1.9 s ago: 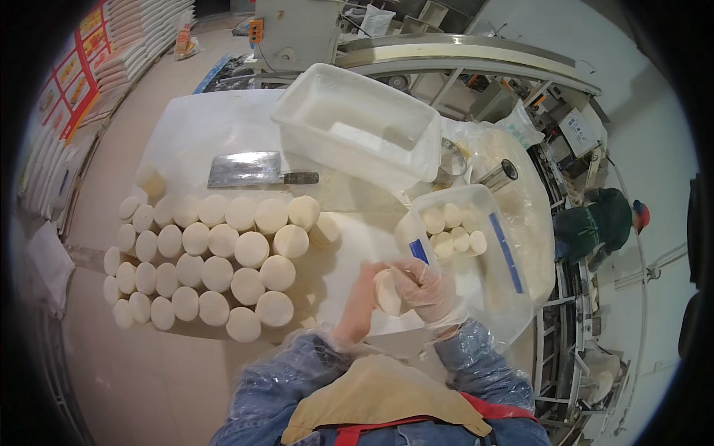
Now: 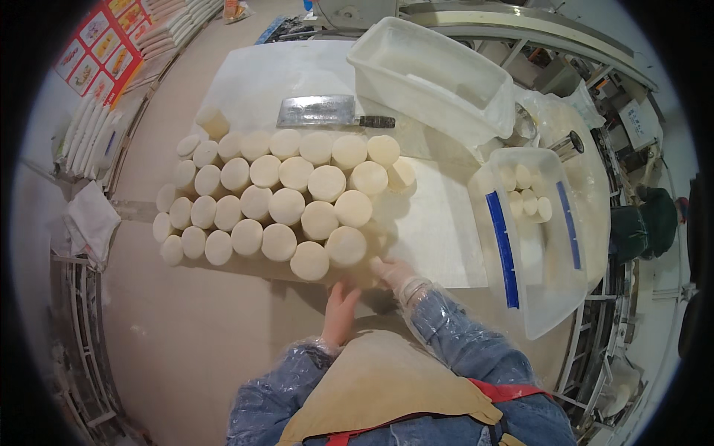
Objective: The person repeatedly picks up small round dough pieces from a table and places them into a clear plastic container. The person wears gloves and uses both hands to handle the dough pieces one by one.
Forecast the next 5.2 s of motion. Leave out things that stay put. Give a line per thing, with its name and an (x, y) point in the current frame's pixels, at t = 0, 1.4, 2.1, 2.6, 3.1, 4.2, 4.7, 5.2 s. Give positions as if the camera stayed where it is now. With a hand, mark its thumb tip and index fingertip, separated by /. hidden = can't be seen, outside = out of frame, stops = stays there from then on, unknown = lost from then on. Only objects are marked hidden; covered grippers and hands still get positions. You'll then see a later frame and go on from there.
stack of round dough wrappers: (366, 271) (391, 224) (418, 247) (392, 250) (381, 231) (504, 234) (521, 229) (521, 229)
stack of round dough wrappers: (346, 245) (346, 245) (346, 245) (346, 245) (346, 245) (346, 245) (347, 248) (405, 244)
left hand: (357, 291)/(351, 276) (381, 274)/(376, 266) (378, 296)/(374, 279) (365, 306)/(364, 292) (371, 307)/(374, 297) (459, 276)/(456, 260) (352, 285)/(336, 264) (369, 318)/(366, 294)
right hand: (365, 269)/(366, 269) (402, 217)/(402, 209) (393, 258)/(408, 226) (389, 266)/(388, 242) (382, 254)/(387, 224) (505, 242)/(505, 237) (350, 251)/(359, 247) (390, 251)/(411, 217)

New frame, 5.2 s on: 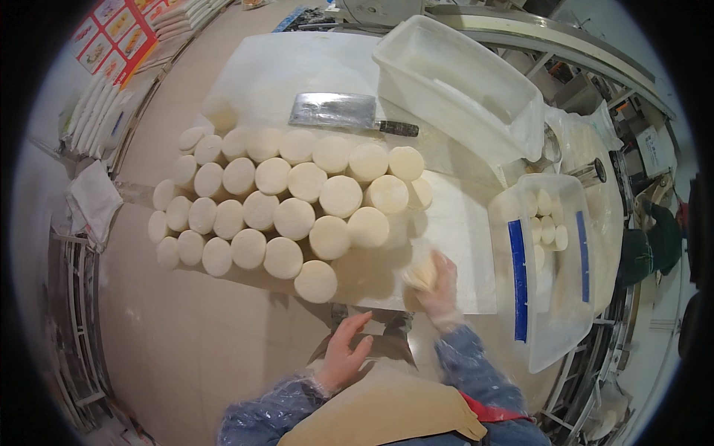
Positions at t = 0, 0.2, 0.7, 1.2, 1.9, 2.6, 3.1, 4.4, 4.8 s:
stack of round dough wrappers: (421, 271) (406, 245) (430, 270) (558, 287) (549, 256) stops
stack of round dough wrappers: (368, 227) (368, 227) (368, 227) (368, 227) (368, 227) (461, 261) (432, 232) (562, 261) (562, 261)
left hand: (373, 341)/(373, 316) (369, 342)/(370, 322) (392, 312)/(394, 297) (534, 301)/(528, 270) (372, 281)/(356, 266) (390, 313)/(391, 284) (380, 311)/(383, 295) (458, 264)/(455, 243) (379, 238)/(361, 221)
right hand: (402, 272)/(429, 240) (401, 267)/(418, 239) (417, 273)/(439, 243) (563, 283)/(557, 276) (468, 228)/(458, 236) (434, 256)/(466, 234) (421, 246)/(439, 222) (562, 268)/(556, 270) (388, 200)/(389, 211)

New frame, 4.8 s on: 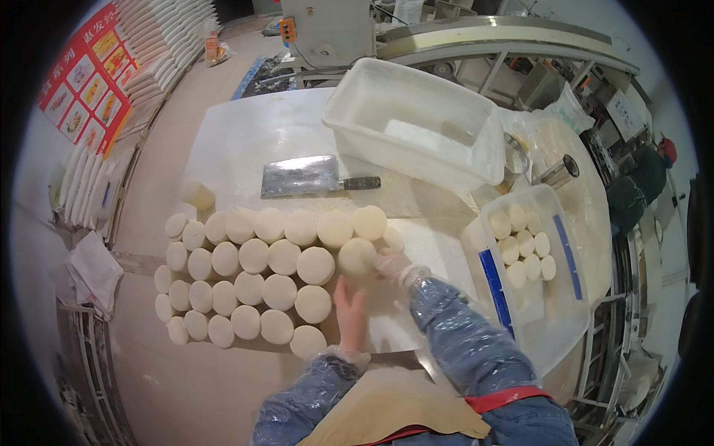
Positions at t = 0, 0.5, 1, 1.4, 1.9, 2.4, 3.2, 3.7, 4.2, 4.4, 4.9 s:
stack of round dough wrappers: (358, 258) (414, 294) (384, 300) (373, 339) (444, 341) (505, 322) hidden hidden hidden hidden (527, 313)
stack of round dough wrappers: (308, 342) (308, 342) (308, 342) (308, 342) (308, 342) (308, 342) (312, 338) (391, 325) (363, 302) (404, 334) (568, 313)
left hand: (360, 292)/(343, 277) (376, 342)/(372, 317) (359, 348)/(357, 328) (358, 348)/(360, 329) (430, 320)/(427, 306) (477, 318)/(472, 295) (299, 358)/(297, 343) (330, 383)/(332, 364) (347, 387)/(347, 371) (353, 375)/(356, 361) (481, 341)/(482, 306)
right hand: (363, 254)/(367, 262) (392, 291)/(410, 269) (384, 321)/(388, 297) (386, 354)/(377, 332) (432, 364)/(454, 318) (503, 324)/(501, 315) (316, 339)/(331, 327) (385, 320)/(403, 296) (370, 319)/(381, 291) (392, 336)/(415, 305) (564, 317)/(562, 292)

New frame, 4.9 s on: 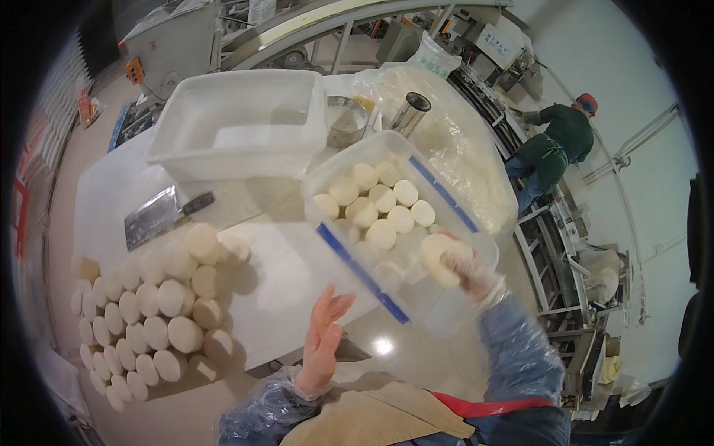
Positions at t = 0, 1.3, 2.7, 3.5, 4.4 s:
stack of round dough wrappers: (442, 259) hidden hidden hidden (401, 260)
stack of round dough wrappers: (218, 345) (232, 339) (244, 355) (276, 346) (414, 252)
left hand: (339, 324)/(330, 285) (248, 371)/(240, 355) (241, 407)/(235, 393) (234, 383)/(234, 370) (338, 292)/(330, 268)
right hand: (448, 262)/(440, 234) (236, 333)/(242, 320) (239, 364)/(219, 352) (270, 359)/(253, 328) (420, 241)/(410, 248)

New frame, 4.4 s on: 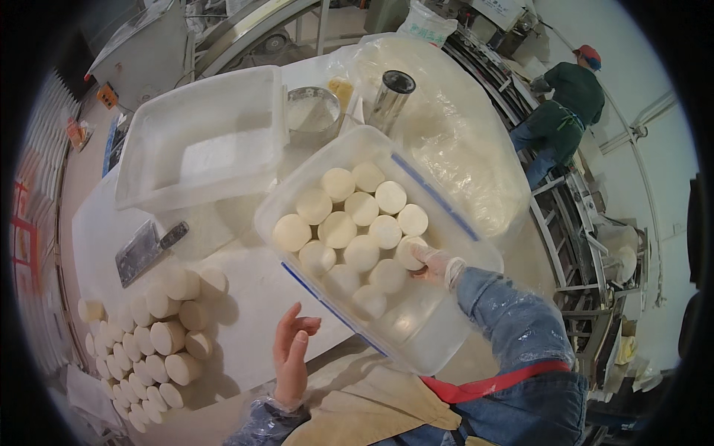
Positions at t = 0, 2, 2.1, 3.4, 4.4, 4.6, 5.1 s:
stack of round dough wrappers: (182, 368) (218, 384) (211, 385) (436, 241) stops
stack of round dough wrappers: (167, 337) (167, 337) (167, 337) (167, 337) (233, 335) (222, 303) (267, 312)
left hand: (307, 334)/(299, 305) (232, 418)/(228, 406) (233, 418)/(229, 406) (273, 337)/(269, 316) (228, 388)/(214, 367) (239, 390)/(230, 370) (238, 384)/(231, 367)
right hand: (415, 245)/(407, 250) (235, 390)/(208, 374) (233, 392)/(206, 377) (449, 221)/(447, 215) (240, 332)/(238, 297) (248, 324)/(249, 297) (264, 305)/(268, 281)

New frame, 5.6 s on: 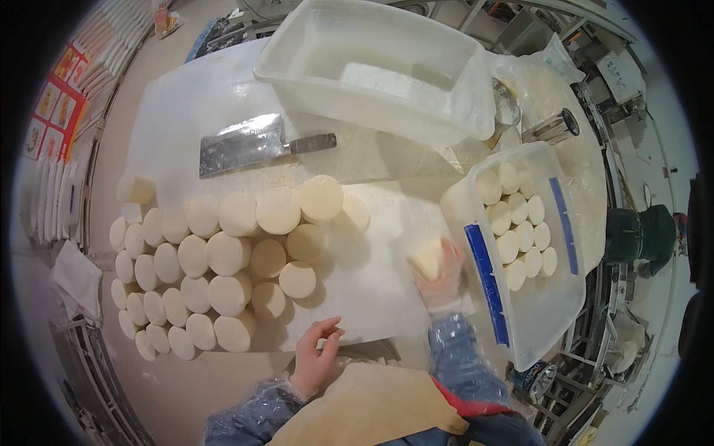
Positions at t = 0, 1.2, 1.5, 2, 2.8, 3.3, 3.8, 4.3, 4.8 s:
stack of round dough wrappers: (428, 260) (514, 314) (486, 318) (495, 311) hidden hidden hidden hidden hidden
stack of round dough wrappers: (298, 279) (298, 279) (298, 279) (298, 279) (304, 274) (300, 278) (298, 280) (298, 287) (337, 287)
stack of round dough wrappers: (307, 244) (307, 244) (307, 244) (307, 244) (307, 244) (319, 236) (296, 287) (296, 293) (331, 278)
left hand: (341, 335)/(344, 318) (465, 292)/(461, 259) (467, 291)/(462, 261) (417, 305)/(417, 278) (305, 329)/(304, 316) (305, 300)/(290, 278) (307, 317)/(295, 297) (310, 323)/(301, 300) (294, 339)/(291, 322)
right hand: (413, 249)/(432, 230) (513, 319)/(505, 298) (485, 335)/(479, 317) (509, 319)/(513, 305) (320, 255)/(324, 235) (332, 231)/(339, 224) (318, 271)/(319, 246) (309, 295)/(326, 249) (332, 297)/(326, 271)

